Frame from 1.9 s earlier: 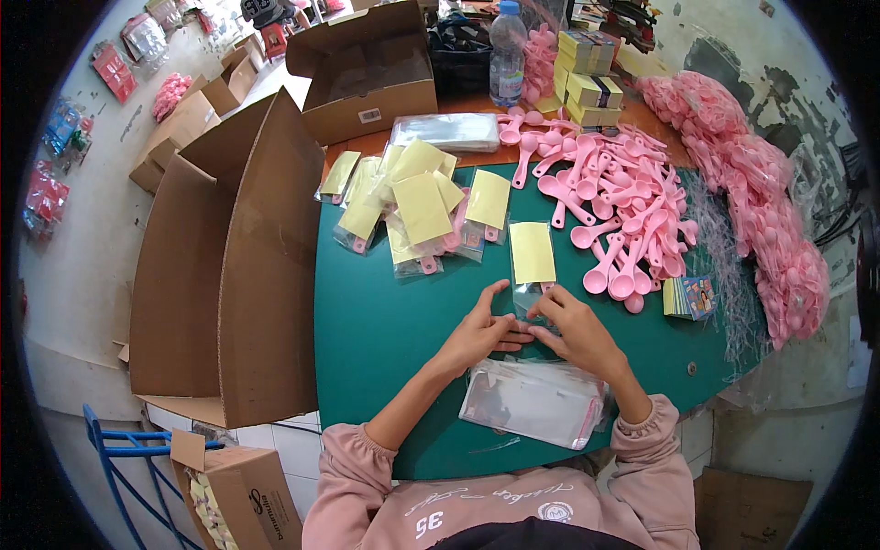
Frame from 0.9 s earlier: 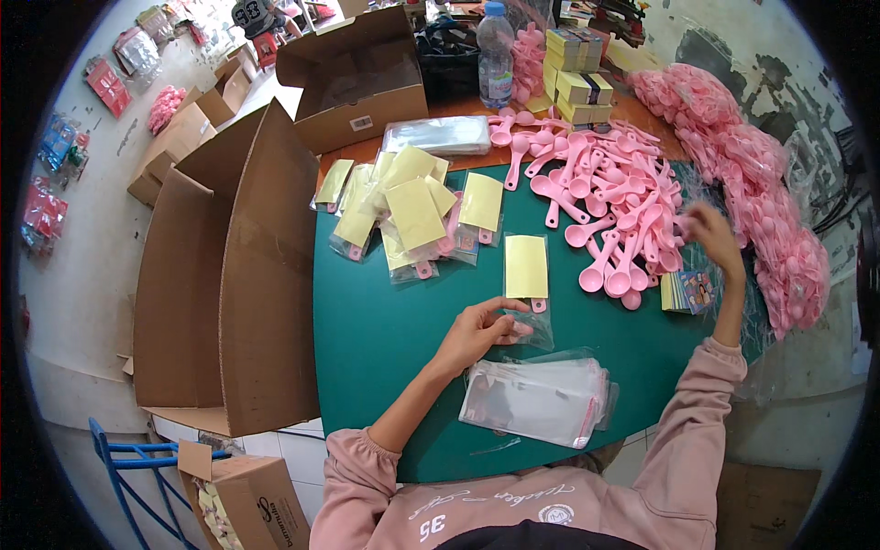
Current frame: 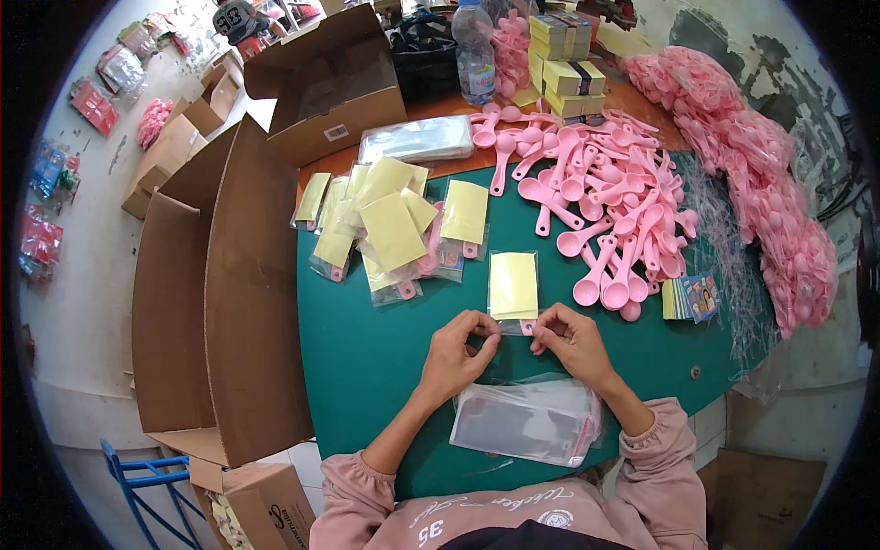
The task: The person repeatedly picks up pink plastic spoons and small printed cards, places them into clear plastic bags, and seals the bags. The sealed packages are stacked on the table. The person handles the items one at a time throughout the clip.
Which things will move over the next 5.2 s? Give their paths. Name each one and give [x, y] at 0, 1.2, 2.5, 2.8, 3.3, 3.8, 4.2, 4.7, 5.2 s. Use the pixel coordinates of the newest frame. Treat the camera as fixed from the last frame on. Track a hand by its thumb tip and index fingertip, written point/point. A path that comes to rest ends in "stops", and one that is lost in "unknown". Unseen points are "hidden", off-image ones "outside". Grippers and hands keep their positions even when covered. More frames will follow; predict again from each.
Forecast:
clear packet with yellow card and pink spoon: [513, 291] [424, 225] [447, 232] stops
pink plastic spoon: [597, 274] [593, 278] [594, 273] [599, 260] [578, 285] [576, 286] [568, 285] [571, 278] [559, 296]
clear plastic bag: [524, 421] [524, 421] [541, 339] [538, 333] [514, 330] [481, 323] [487, 325] [492, 336] [497, 334]
clear plastic bag: hidden hidden [543, 353] [537, 348] [533, 363] [526, 374] stops
left hand: [496, 334]/[492, 331] [420, 283]/[411, 251] [527, 330]/[524, 312] [523, 321]/[519, 311] [521, 292]/[516, 270] [491, 286]/[494, 286] [508, 295]/[497, 278] [516, 308]/[511, 280] [520, 306]/[518, 281]
right hand: [536, 330]/[537, 330] [598, 276]/[588, 259] [619, 255]/[620, 239] [625, 254]/[627, 240] [593, 263]/[596, 251] [592, 262]/[596, 250] [595, 263]/[595, 251] [609, 263]/[611, 254] [594, 275]/[602, 265]

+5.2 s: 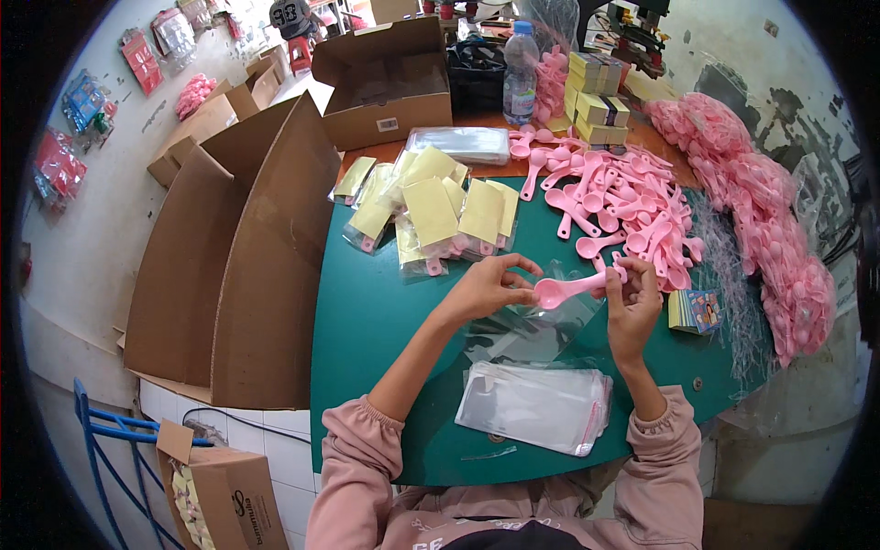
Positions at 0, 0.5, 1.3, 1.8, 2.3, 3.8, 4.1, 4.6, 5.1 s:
pink plastic spoon: [576, 286] [564, 300] [484, 318] [492, 321] [488, 324] [539, 298] [555, 273] [548, 327] [539, 322]
clear plastic bag: [516, 316] [538, 317] [499, 311] [498, 312] [496, 317] [549, 289] [561, 273] [546, 303] [526, 297]
printed card with yellow back: [703, 309] [703, 309] [707, 306] [599, 230] [585, 259] [546, 276] [552, 256] [546, 287] [529, 280]
left hand: [538, 295]/[537, 276] [558, 294]/[553, 312] [530, 260]/[533, 282] [528, 260]/[542, 278] [535, 269]/[543, 287] [511, 297]/[520, 235] [521, 262]/[504, 239] [528, 309]/[528, 283] [501, 325]/[496, 290]
right hand: [609, 269]/[617, 261] [612, 272]/[611, 270] [715, 301]/[727, 302] [628, 233]/[633, 226] [613, 246]/[618, 242] [574, 289]/[584, 294] [574, 289]/[573, 273] [554, 281]/[556, 251] [511, 340]/[517, 316]

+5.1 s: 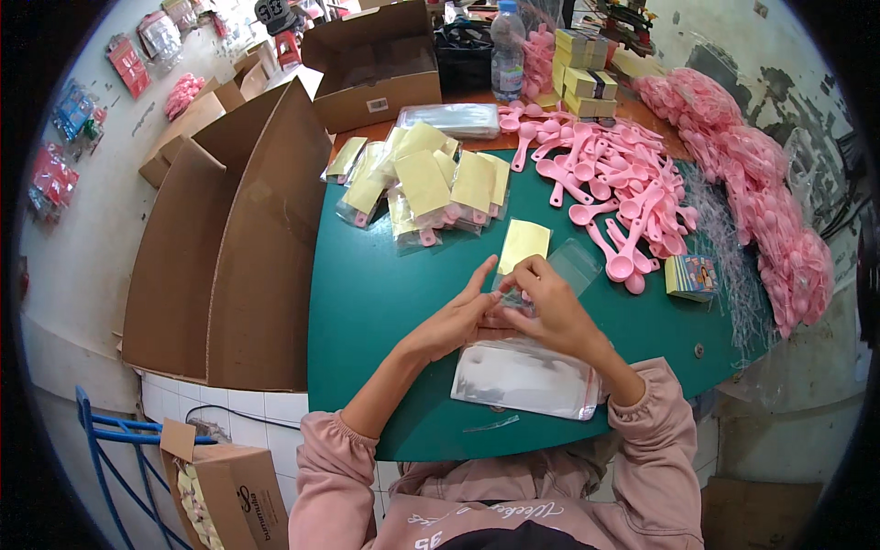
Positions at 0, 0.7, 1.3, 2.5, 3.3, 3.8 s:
pink plastic spoon: [536, 290] [521, 280] [537, 280] [532, 293] [533, 300] [482, 233]
clear plastic bag: [521, 260] [523, 263] [527, 269] [514, 269] [516, 273] [481, 200]
printed card with yellow back: [524, 247] [522, 249] [522, 250] [512, 261] [513, 265] [481, 192]
left hand: [498, 293]/[491, 261] [502, 301]/[503, 262] [502, 306]/[520, 268] [506, 313]/[500, 307] [505, 312]/[497, 275] [344, 149]/[330, 139]
right hand: [508, 308]/[513, 284] [514, 324]/[519, 310] [569, 304]/[567, 265] [544, 301]/[546, 303] [541, 297]/[539, 274] [478, 211]/[500, 192]

